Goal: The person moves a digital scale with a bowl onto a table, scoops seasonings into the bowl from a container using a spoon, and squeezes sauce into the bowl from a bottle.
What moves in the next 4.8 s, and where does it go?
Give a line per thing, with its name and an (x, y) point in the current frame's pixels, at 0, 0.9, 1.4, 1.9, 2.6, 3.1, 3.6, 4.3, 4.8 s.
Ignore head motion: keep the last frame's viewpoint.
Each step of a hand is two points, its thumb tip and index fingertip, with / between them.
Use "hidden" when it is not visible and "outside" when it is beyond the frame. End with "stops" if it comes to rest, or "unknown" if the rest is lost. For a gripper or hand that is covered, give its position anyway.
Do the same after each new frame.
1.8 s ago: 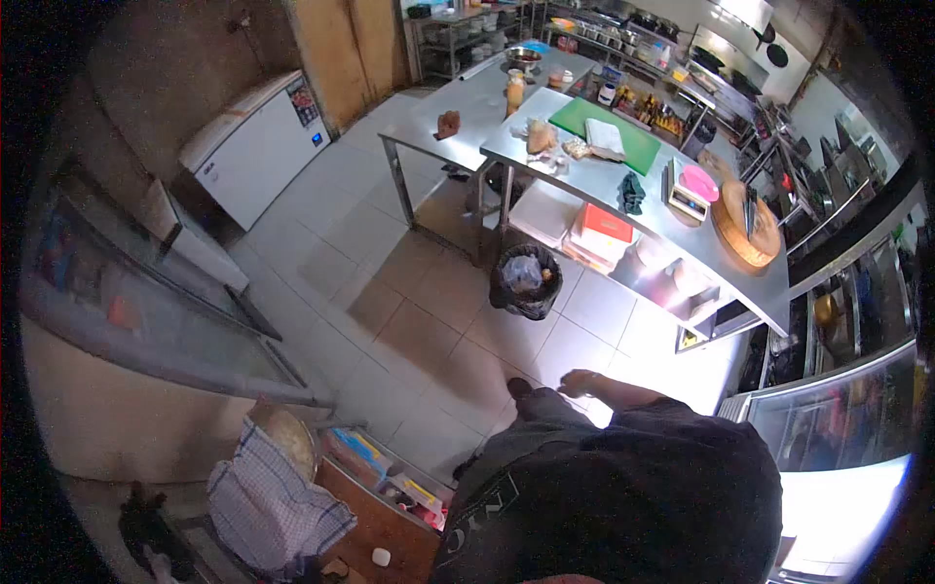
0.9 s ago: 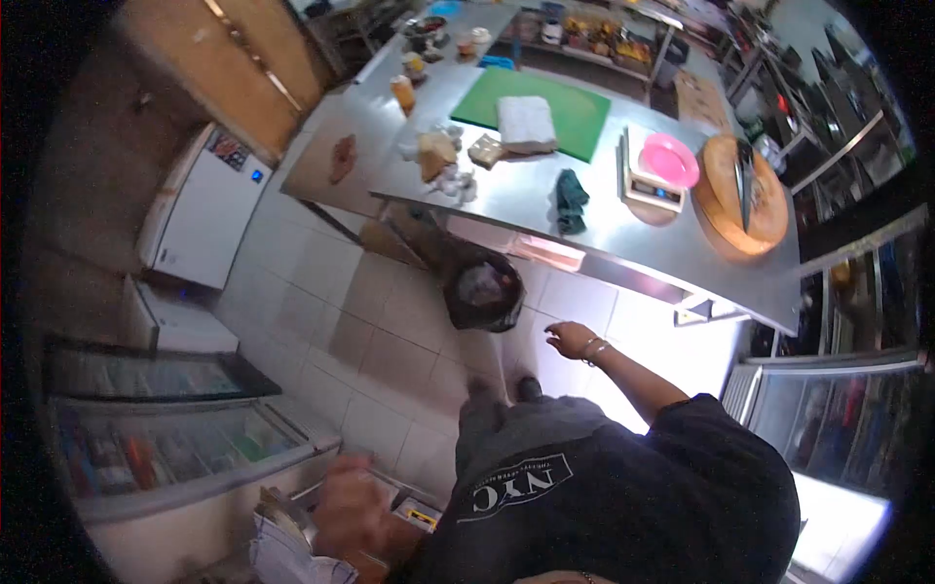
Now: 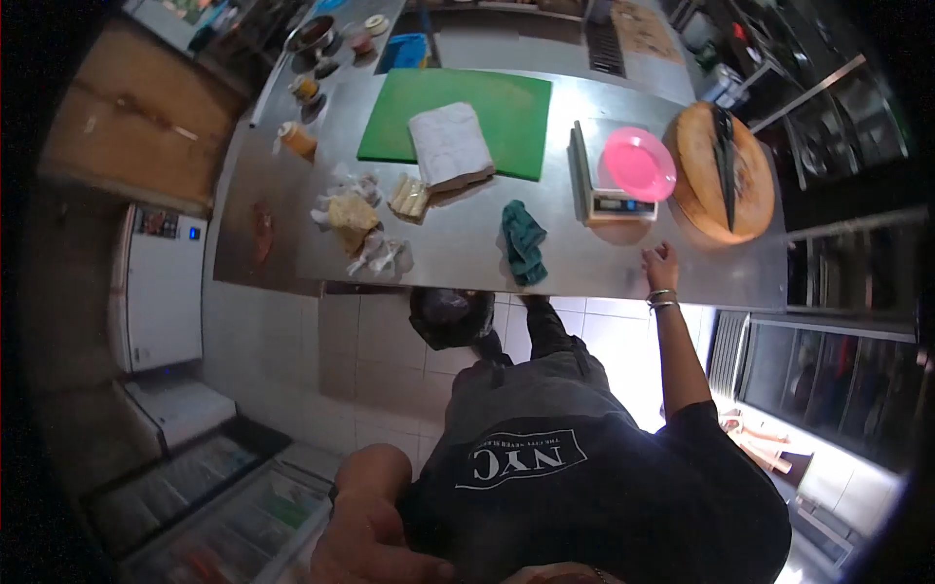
digital kitchen scale: (617, 174) (609, 170) (616, 165) (621, 211) (604, 266) (596, 285) (678, 315) (775, 421) (813, 373)
pink plastic bowl: (637, 164) (638, 162) (635, 166) (633, 213) (613, 278) (623, 283) (705, 345) (782, 451) (825, 398)
left hand: outside (576, 135)/(567, 130) (611, 161)/(574, 156) (609, 203)/(578, 201) (587, 258)/(568, 255) (570, 258)/(580, 266) (661, 283)/(665, 286) (895, 272)/(895, 234) (901, 228)/(906, 211)
right hand: (642, 250)/(661, 238) (682, 158)/(656, 159) (655, 171)/(649, 167) (657, 222)/(654, 220) (635, 288)/(632, 281) (633, 299)/(627, 291) (702, 353)/(692, 334) (784, 452)/(783, 440) (824, 400)/(821, 388)

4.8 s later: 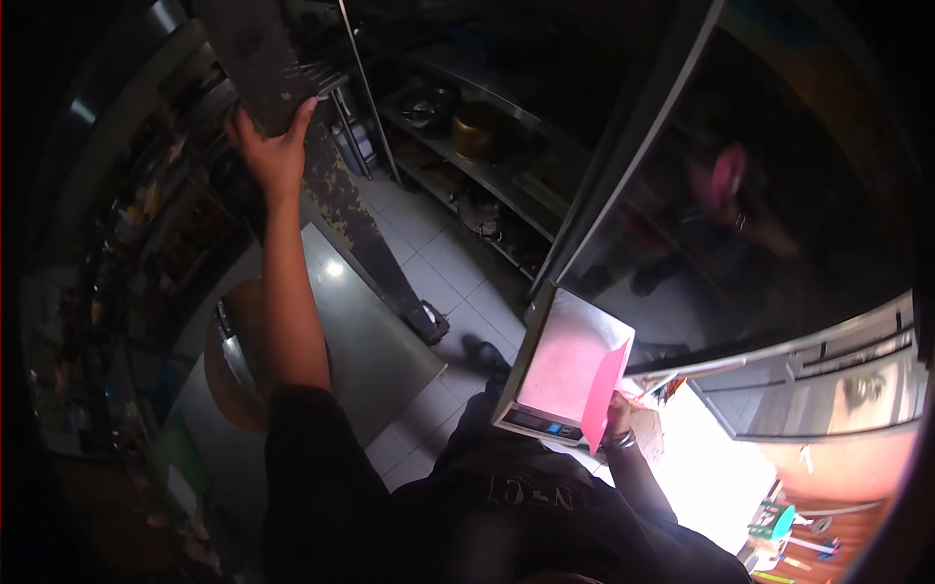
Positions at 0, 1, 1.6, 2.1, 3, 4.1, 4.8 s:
digital kitchen scale: (567, 368) (381, 142) (317, 118) (259, 147) (231, 171) (172, 177) (169, 183)
pink plastic bowl: (603, 394) (411, 128) (338, 97) (270, 127) (232, 151) (173, 165) (169, 176)
left hand: (312, 99)/(265, 89) (296, 178)/(272, 185) (325, 230)/(314, 245) (331, 232)/(329, 246) (297, 237)/(303, 246) (156, 256)/(160, 262) (151, 199)/(141, 203)
right hand: (603, 399)/(590, 382) (419, 136)/(411, 135) (343, 102)/(336, 105) (276, 128)/(271, 133) (238, 149)/(236, 156) (176, 164)/(177, 167) (171, 173)/(174, 174)

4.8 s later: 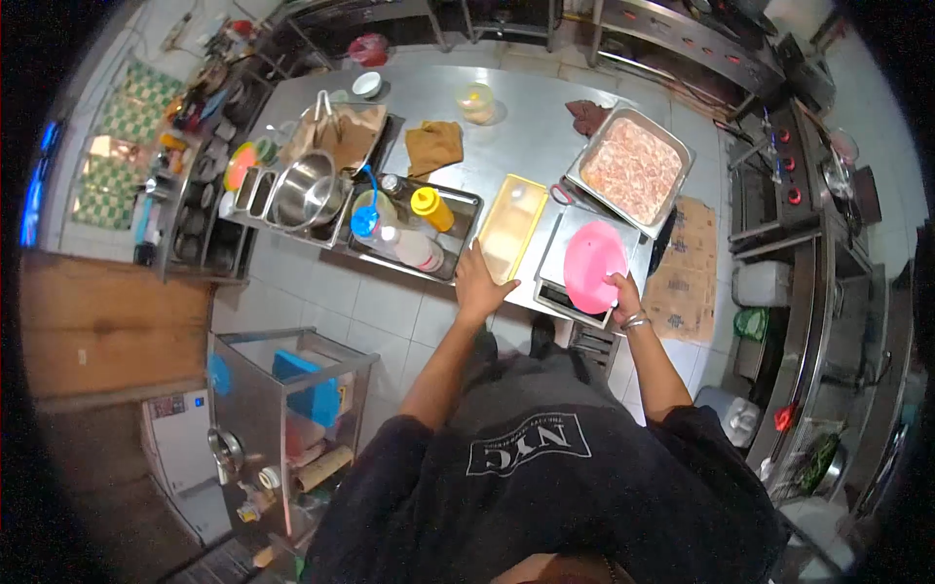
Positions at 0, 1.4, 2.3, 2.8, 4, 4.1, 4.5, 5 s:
pink plastic bowl: (595, 266) (598, 241) (601, 237) (585, 232) stops
yellow seasoning container with hinged lid: (510, 229) (498, 234) (476, 273) (454, 322) (378, 544) (376, 563) outside outside
metal spoon: hidden (502, 198) (470, 234) (437, 281) (345, 537) (345, 557) outside outside
left hand: (514, 281)/(474, 239) (487, 283)/(479, 270) (454, 320)/(457, 314) (448, 377)/(447, 368) (409, 571)/(408, 566) (410, 583)/(409, 578) outside outside
right hand: (606, 276)/(606, 263) (545, 247)/(569, 231) (621, 252)/(644, 246) (574, 328)/(574, 300) (375, 570)/(369, 572) outside outside outside

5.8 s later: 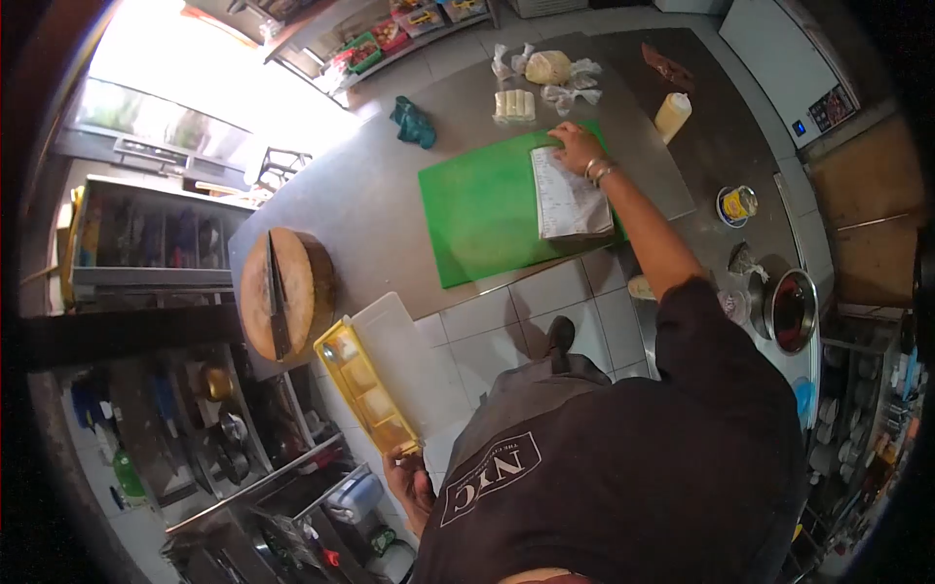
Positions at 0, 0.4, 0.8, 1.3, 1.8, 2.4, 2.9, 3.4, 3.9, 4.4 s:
yellow seasoning container with hinged lid: (367, 388) (373, 366) (373, 365) (442, 339) (486, 436) (515, 494) (520, 532) (482, 579) outside (491, 538)
metal spoon: (333, 358) (342, 328) (344, 327) (437, 286) (525, 404) (543, 502) outside outside outside (460, 575)
left hand: (399, 452)/(396, 441) (393, 433)/(393, 427) (390, 439)/(390, 431) (414, 396)/(416, 387) (441, 444)/(447, 435) (466, 485)/(474, 481) (475, 517)/(484, 512) (449, 560)/(458, 556) (442, 571)/(452, 568) (453, 514)/(463, 508)
right hand: (558, 158)/(552, 140) (575, 266)/(577, 236) (565, 286)/(568, 257) (473, 427)/(469, 397) (503, 474)/(508, 463) (520, 503)/(521, 494) outside outside outside (439, 572)/(446, 574)

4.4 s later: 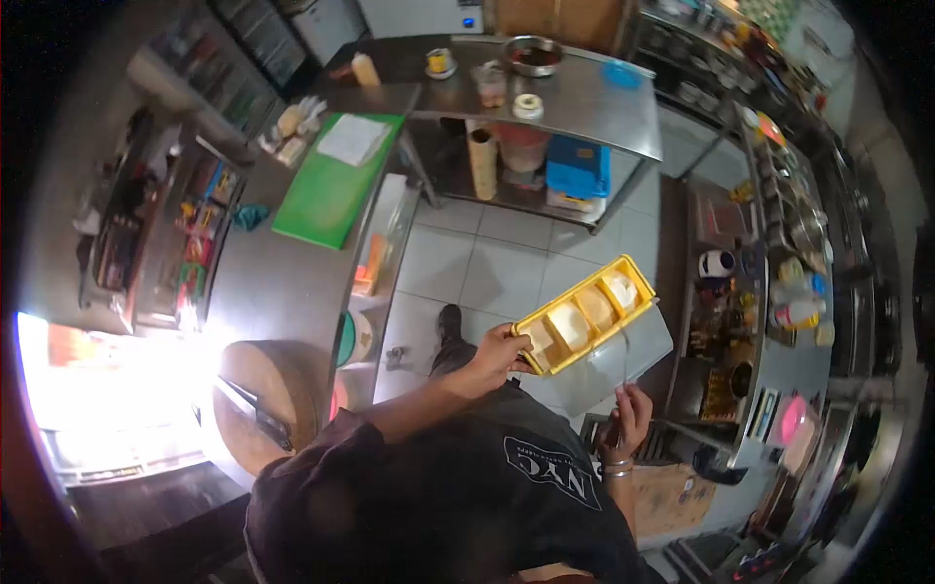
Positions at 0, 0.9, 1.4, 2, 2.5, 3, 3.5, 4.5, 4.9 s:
yellow seasoning container with hinged lid: (584, 315) (412, 163) (402, 160) (400, 163) (406, 163) (450, 177) (596, 273) (679, 372) (703, 408)
metal spoon: (625, 368) (421, 162) (405, 163) (401, 165) (411, 167) (465, 181) (551, 267) (691, 439) (704, 431)
left hand: (530, 343)/(532, 335) (379, 203)/(385, 201) (370, 196)/(375, 195) (366, 199)/(373, 197) (370, 200)/(376, 199) (399, 206)/(412, 204) (530, 265)/(539, 264) (632, 354)/(636, 349) (673, 382)/(677, 379)
right hand: (616, 405)/(616, 386) (419, 180)/(421, 172) (405, 178)/(408, 172) (400, 181)/(403, 176) (407, 185)/(412, 180) (463, 207)/(463, 182) (640, 332)/(646, 323) (691, 432)/(699, 429) (696, 442)/(701, 441)

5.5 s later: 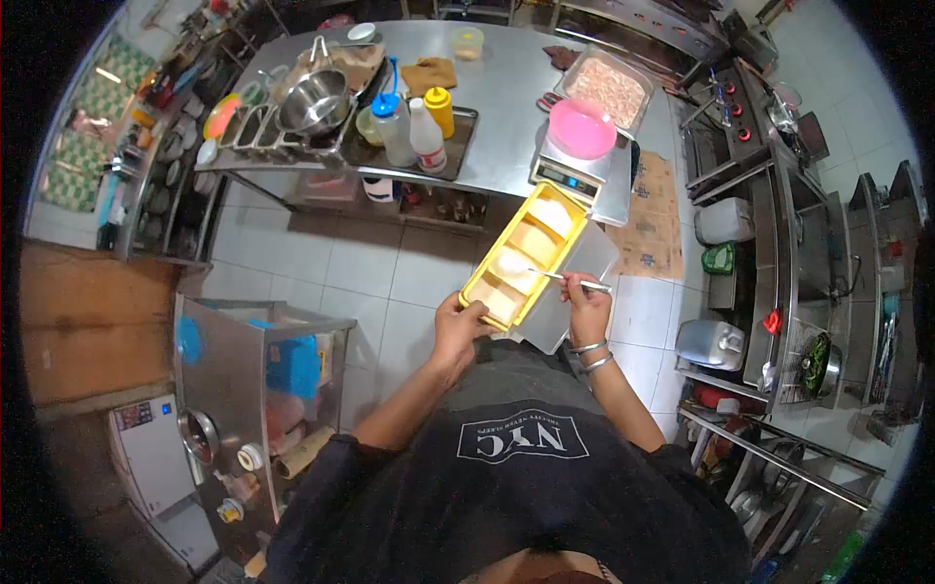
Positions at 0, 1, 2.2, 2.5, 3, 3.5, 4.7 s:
yellow seasoning container with hinged lid: (524, 255) (512, 146) (474, 219) (464, 222) (461, 225) (472, 207) (520, 145)
metal spoon: (562, 277) (594, 110) (616, 102) (597, 113) (597, 115) hidden (573, 136)
left hand: (485, 307)/(484, 298) (499, 198)/(495, 192) (460, 274)/(459, 270) (457, 283)/(452, 276) (460, 285)/(455, 280) (462, 266)/(457, 260) (506, 192)/(501, 186)
right hand: (572, 275)/(564, 276) (613, 109)/(606, 112) (630, 99)/(630, 104) (591, 118)/(601, 107) (605, 109)/(602, 108) (614, 107)/(607, 119) (601, 126)/(584, 135)

